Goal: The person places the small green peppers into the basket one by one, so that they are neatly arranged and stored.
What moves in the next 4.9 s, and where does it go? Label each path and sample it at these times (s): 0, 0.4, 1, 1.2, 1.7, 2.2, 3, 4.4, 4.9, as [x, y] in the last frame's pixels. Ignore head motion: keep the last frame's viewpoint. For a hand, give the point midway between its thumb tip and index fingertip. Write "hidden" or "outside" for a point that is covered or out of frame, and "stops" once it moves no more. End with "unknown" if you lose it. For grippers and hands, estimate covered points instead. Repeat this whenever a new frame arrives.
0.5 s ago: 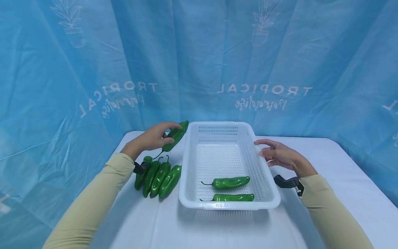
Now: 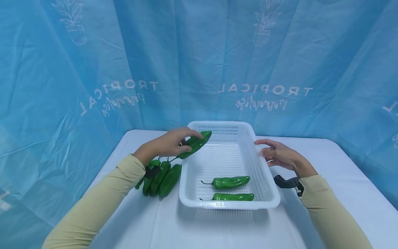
green pepper: [195, 145] [200, 149] [209, 152] [210, 152] [212, 153] [217, 155] [225, 161] [226, 171] [226, 171]
left hand: [198, 144] [204, 149] [213, 152] [214, 152] [215, 152] [221, 154] [230, 161] [230, 170] [231, 171]

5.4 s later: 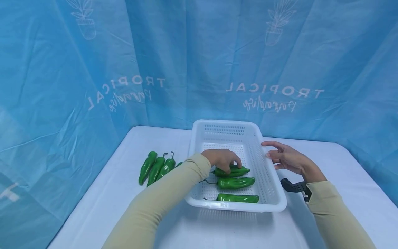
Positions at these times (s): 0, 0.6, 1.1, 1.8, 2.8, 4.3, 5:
green pepper: [147, 167] [147, 167] [147, 167] [147, 167] [149, 168] [129, 180] [134, 185]
left hand: [236, 172] [238, 176] [246, 160] [192, 153] [148, 170] [130, 177] [136, 179]

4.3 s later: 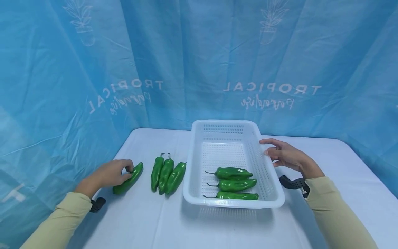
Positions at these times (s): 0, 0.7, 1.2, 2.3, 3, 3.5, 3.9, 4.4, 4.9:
green pepper: [129, 179] [134, 184] [135, 187] [135, 187] [136, 177] [142, 161] [152, 154] [160, 142] [168, 137]
left hand: [132, 177] [138, 179] [140, 182] [141, 185] [141, 177] [145, 160] [156, 153] [165, 141] [172, 137]

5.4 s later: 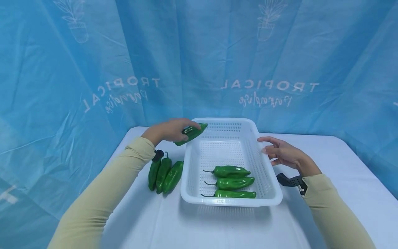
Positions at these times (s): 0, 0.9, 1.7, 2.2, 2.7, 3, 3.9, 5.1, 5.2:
green pepper: [191, 133] [222, 146] [228, 159] [227, 162] stops
left hand: [195, 134] [225, 146] [231, 158] [231, 162] [232, 164] [232, 164] [217, 139] [152, 169] [150, 169]

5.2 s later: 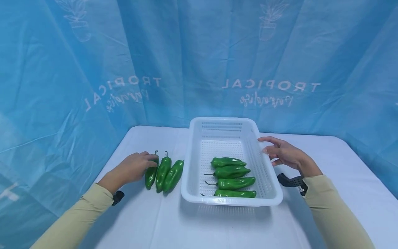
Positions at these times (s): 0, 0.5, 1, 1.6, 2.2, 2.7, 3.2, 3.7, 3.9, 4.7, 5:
green pepper: [151, 173] [145, 177] [140, 173] [140, 183] [139, 184] [138, 182] [136, 172] [145, 166] [149, 161] [173, 142] [189, 139]
left hand: [151, 168] [144, 171] [136, 177] [142, 181] [143, 185] [143, 182] [140, 172] [149, 167] [151, 162] [175, 145] [190, 142]

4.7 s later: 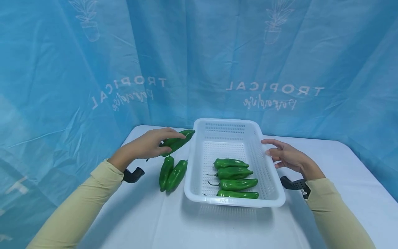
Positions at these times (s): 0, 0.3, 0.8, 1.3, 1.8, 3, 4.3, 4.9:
green pepper: [177, 142] [193, 139] [209, 136] [223, 142] [229, 139] [226, 153] [231, 156] [232, 156]
left hand: [179, 144] [194, 142] [211, 140] [226, 143] [232, 140] [229, 154] [231, 156] [232, 156]

